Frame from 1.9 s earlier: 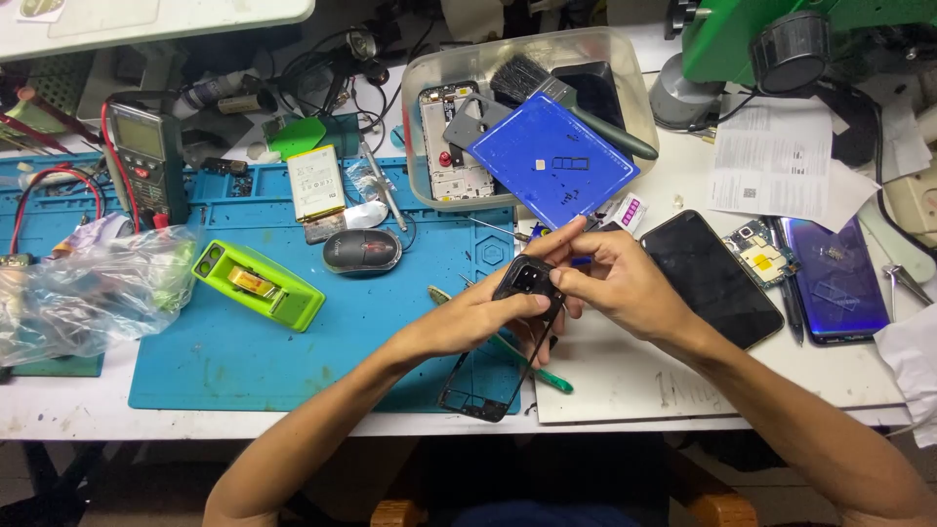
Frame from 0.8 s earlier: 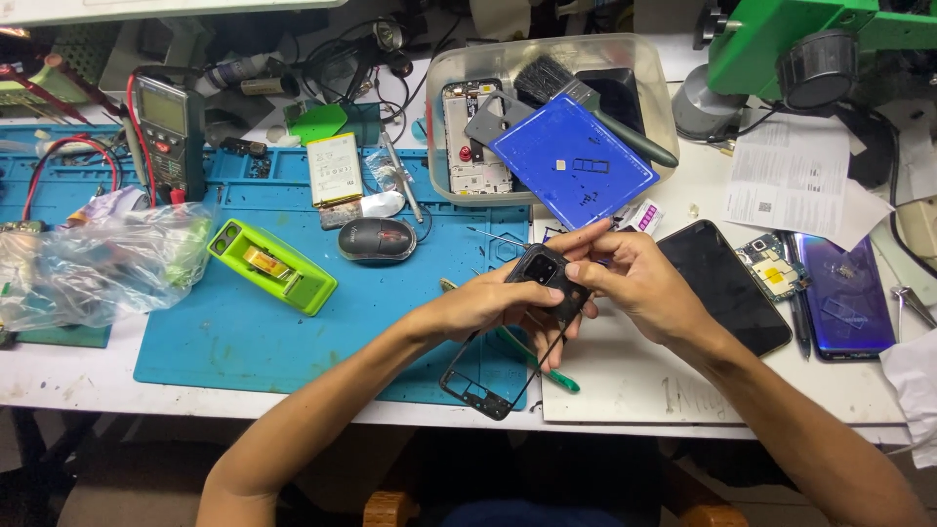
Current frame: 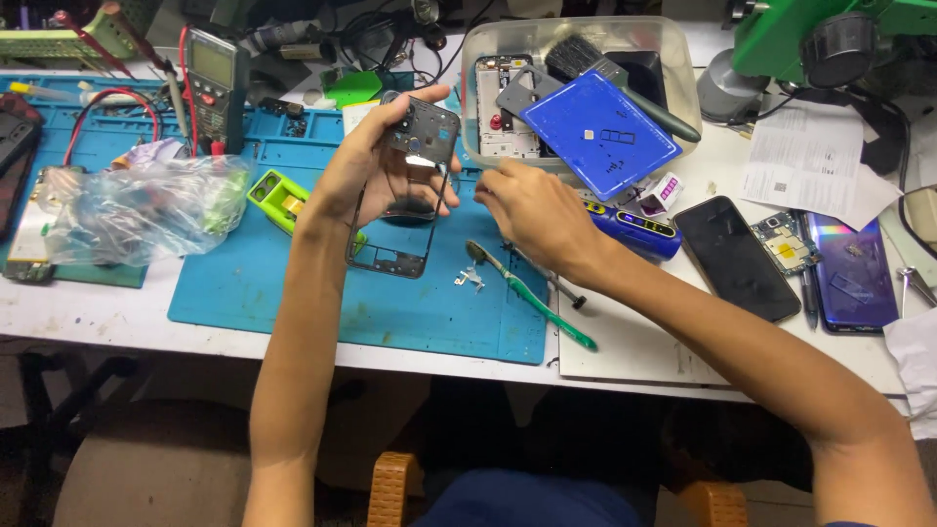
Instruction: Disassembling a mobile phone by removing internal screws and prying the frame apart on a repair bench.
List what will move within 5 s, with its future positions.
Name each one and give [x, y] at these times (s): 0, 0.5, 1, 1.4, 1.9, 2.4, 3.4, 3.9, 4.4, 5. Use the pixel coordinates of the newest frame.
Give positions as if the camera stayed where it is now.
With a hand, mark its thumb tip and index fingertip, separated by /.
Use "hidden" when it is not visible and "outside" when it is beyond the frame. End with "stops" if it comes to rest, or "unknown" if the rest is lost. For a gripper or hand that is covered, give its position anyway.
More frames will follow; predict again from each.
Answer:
black phone mid-frame: [404, 187] [387, 236] [442, 230] [531, 210] [542, 225] [549, 243] [548, 245] [544, 251] [542, 255] [555, 255]
silver craft knife: [453, 119] [445, 115] [585, 119] [707, 97] [709, 161] [696, 190] [705, 194] [706, 204] [703, 199] [677, 216]
left hand: [408, 101]/[454, 90] [375, 150]/[441, 152] [455, 168]/[494, 153] [566, 164]/[582, 133] [578, 178]/[608, 154] [579, 197]/[608, 174] [578, 197]/[610, 168] [576, 198]/[616, 173] [573, 206]/[613, 181] [581, 201]/[611, 170]
right hand: [477, 198]/[491, 197] [464, 165]/[463, 164] [619, 71]/[625, 74] [744, 90]/[746, 101] [734, 148]/[697, 180] [648, 190]/[620, 166] [632, 198]/[632, 194] [630, 208]/[633, 199] [624, 203]/[626, 200] [607, 205]/[611, 200]

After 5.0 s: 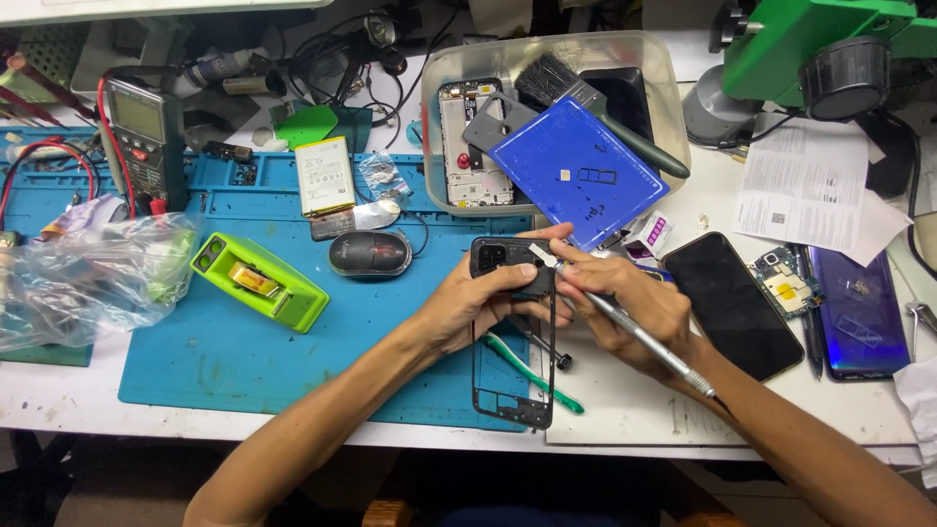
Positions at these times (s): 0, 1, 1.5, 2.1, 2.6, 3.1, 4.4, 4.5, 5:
black phone mid-frame: [512, 332] [503, 344] [502, 339] [502, 339] [507, 342] [510, 339] [507, 345] stops
silver craft knife: [632, 328] [665, 310] [665, 319] [648, 333] [669, 324] [665, 323] [661, 323] [658, 323] [669, 320]
left hand: [535, 275]/[566, 230] [535, 288]/[575, 255] [532, 286]/[573, 249] [534, 286]/[573, 248] [539, 287]/[579, 246] [542, 287]/[578, 247] [546, 294]/[582, 256] [544, 294]/[580, 256] [544, 300]/[583, 267]
right hand: [561, 284]/[565, 279] [583, 286]/[581, 281] [574, 288]/[574, 286] [567, 296]/[566, 290] [578, 290]/[582, 285] stops

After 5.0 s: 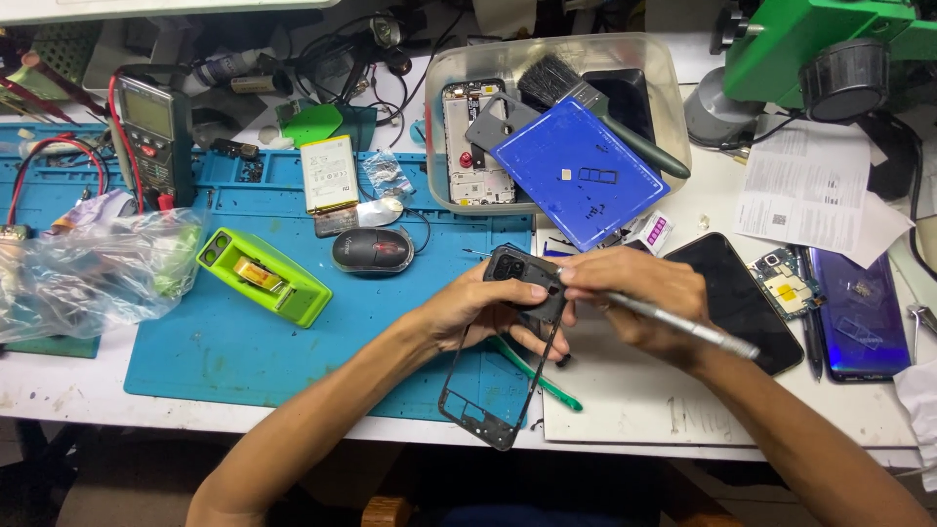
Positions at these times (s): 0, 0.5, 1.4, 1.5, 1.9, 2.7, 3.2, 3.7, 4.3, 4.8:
black phone mid-frame: [502, 347] [499, 345] [491, 354] [489, 354] [491, 353] [515, 318] [522, 319] [511, 326] [520, 321] [513, 322]
silver craft knife: [666, 316] [691, 261] [675, 273] [675, 274] [670, 268] [724, 262] [699, 295] [694, 284] [706, 281] [690, 283]
left hand: [543, 297]/[583, 265] [543, 306]/[578, 290] [546, 320]/[573, 328] [545, 318]/[572, 328] [546, 320]/[567, 337] [539, 270]/[575, 229] [544, 269]/[579, 224] [537, 272]/[573, 233] [541, 271]/[575, 225] [540, 272]/[575, 235]
right hand: [570, 285]/[567, 285] [602, 264]/[591, 259] [587, 282]/[580, 279] [588, 284]/[581, 280] [586, 283]/[579, 279] [630, 245]/[640, 242] [610, 259]/[617, 259] [600, 253]/[605, 256] [611, 252]/[616, 253] [596, 257]/[601, 258]

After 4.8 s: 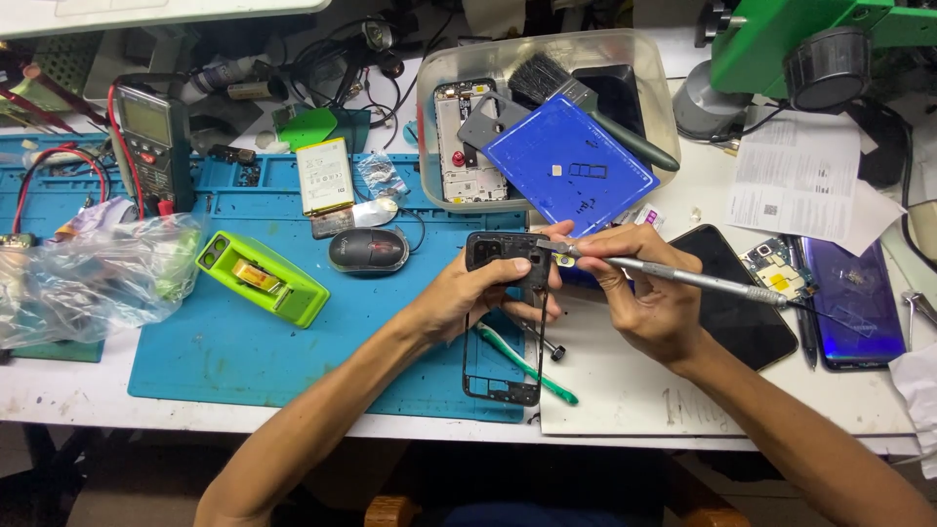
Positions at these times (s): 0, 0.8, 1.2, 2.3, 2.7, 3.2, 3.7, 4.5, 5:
black phone mid-frame: [505, 318] [496, 312] [495, 313] [554, 305] [494, 142] [329, 132] [479, 179] [577, 262] [612, 275]
silver craft knife: [676, 274] [725, 237] [703, 136] [667, 151] stops
blue electric rotary tool: [583, 272] [583, 272] [583, 272] [583, 272] [590, 284] [589, 293] [607, 314] [634, 337] [668, 345]
left hand: [530, 267]/[565, 231] [516, 255]/[555, 218] [510, 257]/[553, 220] [507, 265]/[504, 227] [475, 228]/[449, 213] [384, 218]/[354, 214] [488, 246]/[477, 210] [488, 318]/[447, 321] [497, 344]/[461, 344]
right hand: [584, 251]/[589, 252] [615, 246]/[621, 237] [663, 178]/[641, 171] [682, 166]/[676, 157] [560, 305]/[565, 263] [562, 309]/[560, 256] [567, 317]/[555, 276] [603, 362]/[578, 313] [653, 380]/[615, 324]

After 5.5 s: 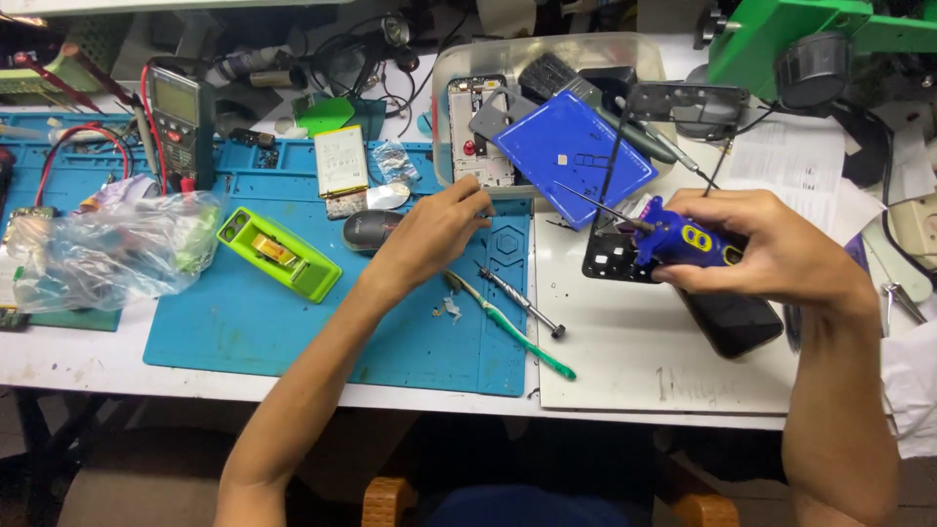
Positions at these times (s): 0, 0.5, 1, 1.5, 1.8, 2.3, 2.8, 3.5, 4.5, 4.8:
black phone mid-frame: [662, 186] [620, 185] [528, 148] [512, 152] [512, 152] [514, 160] [516, 164] [464, 122] [400, 143] [389, 298]
blue electric rotary tool: [693, 242] [660, 243] [638, 249] [593, 268] [591, 269] [588, 276] [588, 278] [595, 258] [604, 247] [604, 247]
green toothbrush: [508, 326] [508, 326] [508, 326] [508, 326] [508, 326] [508, 326] [508, 326] [508, 326] [503, 323] [508, 296]
small silver screwdriver: [521, 302] [521, 302] [521, 302] [521, 302] [521, 302] [521, 302] [521, 302] [521, 302] [521, 302] [503, 287]
left hand: [487, 221]/[482, 215] [546, 197]/[587, 194] [463, 142]/[533, 112] [466, 143]/[526, 118] [468, 144]/[536, 128] [469, 151]/[536, 139] [473, 154]/[543, 148] [400, 121]/[493, 99] [420, 184]/[385, 121] [442, 271]/[418, 270]
right hand: [661, 281]/[654, 248] [615, 268]/[607, 242] [615, 228]/[598, 241] [573, 287]/[566, 247] [562, 281]/[559, 240] [561, 288]/[560, 248] [559, 291]/[560, 249] [568, 283]/[576, 223] [500, 345]/[516, 294] [527, 311]/[514, 287]

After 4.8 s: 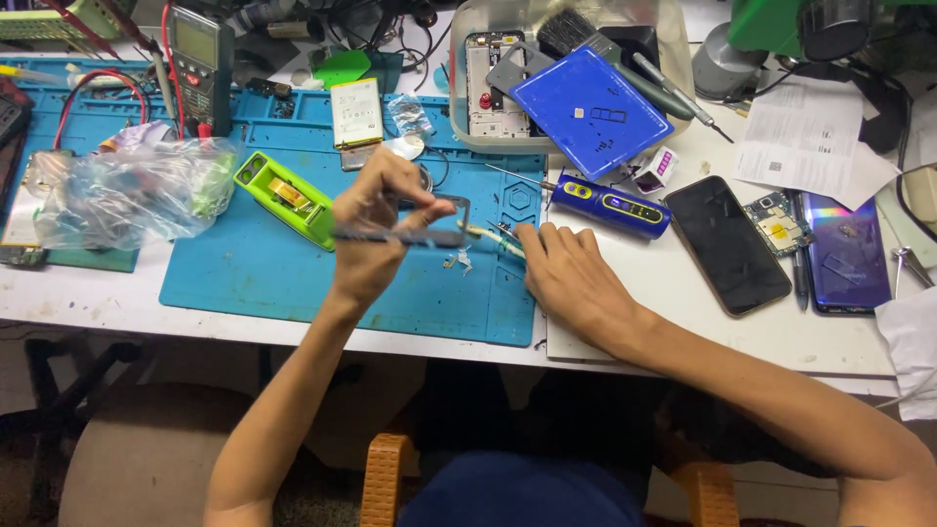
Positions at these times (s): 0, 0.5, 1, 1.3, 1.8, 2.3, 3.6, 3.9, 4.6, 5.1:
black phone mid-frame: [403, 231] [507, 277] [509, 283] stops
silver craft knife: [679, 95] [679, 95] [683, 96] [674, 74] [604, 207] [558, 268] [557, 280] [551, 287] [546, 301] [557, 290]
green toothbrush: [517, 250] [556, 212] [550, 244] stops
small silver screwdriver: [512, 239] [558, 192] [565, 221] stops
left hand: [456, 208]/[432, 205] [482, 264]/[518, 257] [466, 269]/[472, 238] [495, 265]/[463, 221] [490, 258]/[463, 224] [487, 253]/[466, 223] [484, 256]/[473, 231] stops
right hand: [535, 265]/[523, 242] [562, 230]/[559, 198] [693, 81]/[695, 81] [682, 77]/[687, 90] [563, 198]/[558, 162] [514, 230]/[512, 217] [504, 241]/[509, 244] [504, 248]/[507, 249] [503, 252]/[505, 256] [502, 250]/[510, 247]

